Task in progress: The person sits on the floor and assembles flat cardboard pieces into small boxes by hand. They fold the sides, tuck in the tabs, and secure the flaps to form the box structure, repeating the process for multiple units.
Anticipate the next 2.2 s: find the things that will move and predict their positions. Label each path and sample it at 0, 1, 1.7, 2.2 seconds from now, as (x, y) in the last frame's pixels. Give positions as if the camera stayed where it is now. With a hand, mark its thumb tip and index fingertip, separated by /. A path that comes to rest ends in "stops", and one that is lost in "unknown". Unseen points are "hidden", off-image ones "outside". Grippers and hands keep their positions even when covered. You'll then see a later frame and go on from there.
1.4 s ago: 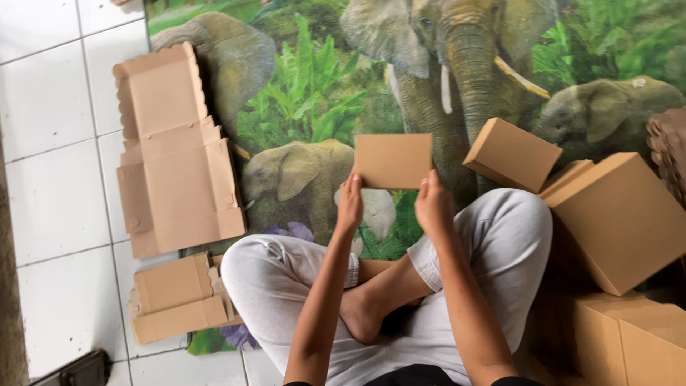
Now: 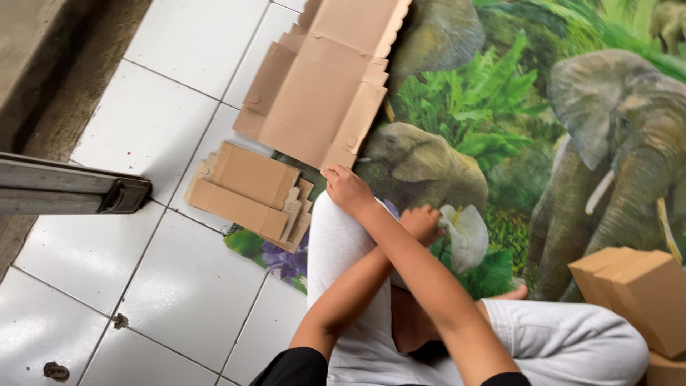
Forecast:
flat scalloped cardboard box blank: (325, 73) (330, 83) (462, 159) (469, 159)
left hand: (444, 233)/(437, 217) (445, 222)/(439, 211) (415, 188)/(412, 168) (398, 177)/(373, 156)
right hand: (328, 180)/(323, 174) (415, 128)/(403, 115) (488, 262)/(484, 253) (485, 265)/(487, 259)

